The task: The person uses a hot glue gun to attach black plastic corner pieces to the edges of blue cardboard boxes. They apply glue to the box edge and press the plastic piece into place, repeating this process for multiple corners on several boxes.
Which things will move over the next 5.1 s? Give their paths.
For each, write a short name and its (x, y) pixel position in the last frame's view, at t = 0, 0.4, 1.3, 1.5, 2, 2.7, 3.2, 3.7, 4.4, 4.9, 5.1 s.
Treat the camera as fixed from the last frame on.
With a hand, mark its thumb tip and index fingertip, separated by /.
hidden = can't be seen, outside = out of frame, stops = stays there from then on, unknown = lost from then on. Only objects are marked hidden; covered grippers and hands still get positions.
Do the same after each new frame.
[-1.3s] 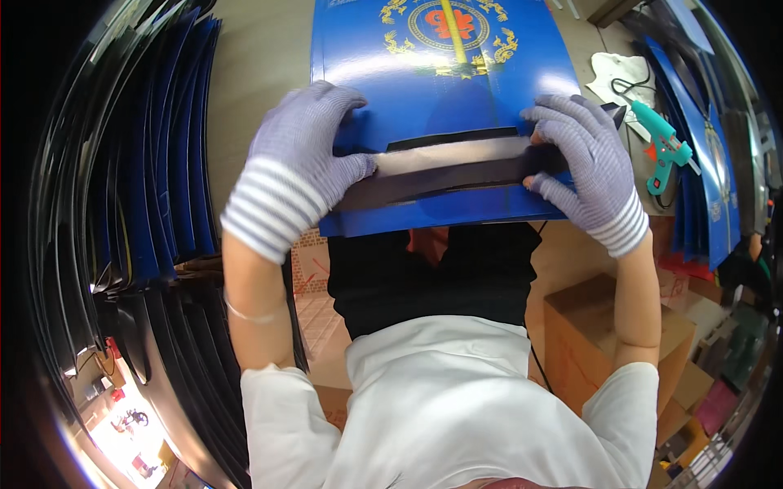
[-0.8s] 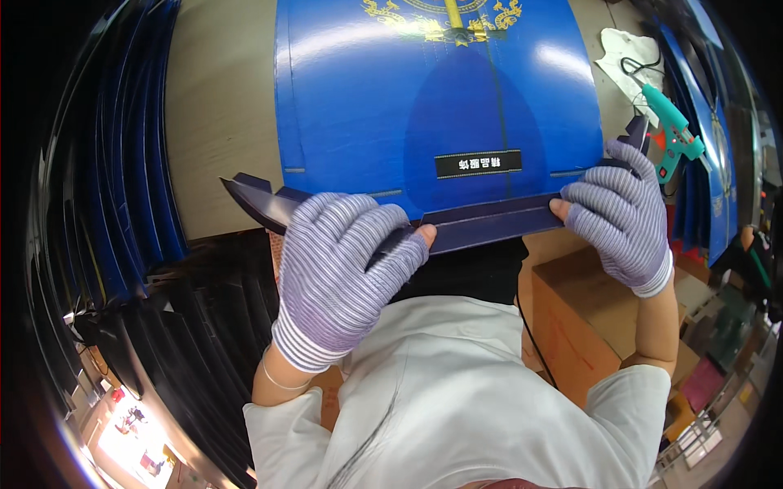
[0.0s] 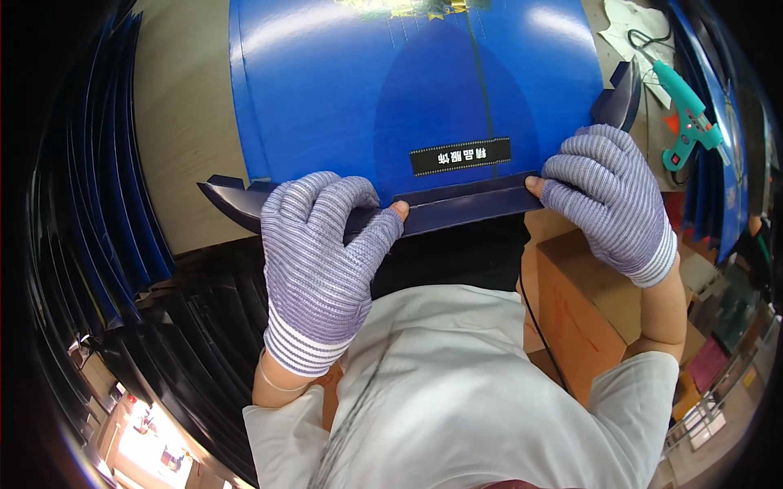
long dark folding edge strip: (465, 205) (463, 199) (460, 189) (461, 192) (456, 189) (437, 191) (443, 193) (440, 189) (432, 183) (433, 175) (434, 172)
left hand: (383, 228)/(388, 211) (368, 220)/(386, 197) (373, 214)/(399, 189) (378, 213)/(402, 189) (377, 214)/(391, 188) (377, 221)/(381, 200) (364, 223)/(372, 195) (286, 191)/(302, 174) (321, 117)/(282, 52) (352, 77)/(335, 57) (352, 73)/(331, 53)
right hand: (559, 202)/(537, 182) (553, 197)/(538, 176) (547, 195)/(533, 176) (543, 195)/(523, 184) (535, 197)/(521, 187) (515, 202)/(492, 189) (537, 190)/(529, 187) (577, 164)/(552, 148) (514, 93)/(514, 29) (453, 43)/(454, 11) (390, 29)/(369, 12)

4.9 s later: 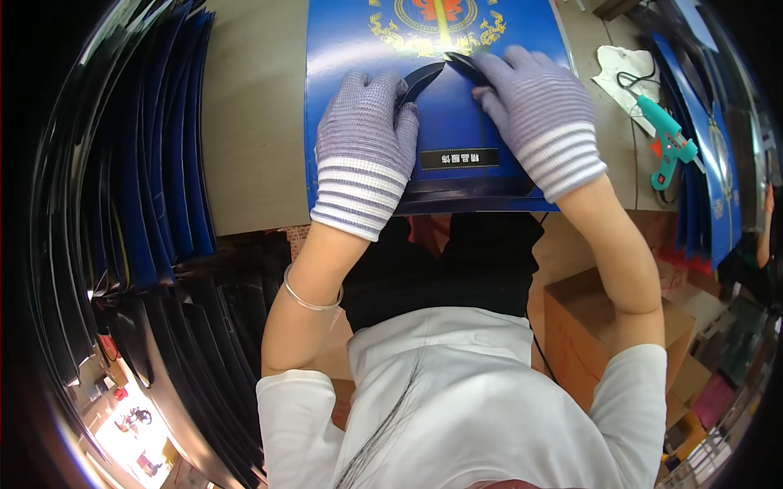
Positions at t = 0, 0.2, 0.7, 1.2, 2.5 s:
long dark folding edge strip: (462, 193) (464, 191) (467, 192) (467, 191) (483, 202)
teal hot glue gun: (668, 138) (668, 138) (668, 138) (668, 138) (720, 165)
left hand: (407, 108)/(395, 91) (406, 105)/(392, 86) (404, 108)/(394, 91) (415, 90)/(398, 79) (354, 51)/(363, 12)
right hand: (483, 89)/(485, 64) (437, 74)/(423, 59) (516, 24)/outside (503, 101)/(508, 75) (696, 162)/(695, 153)

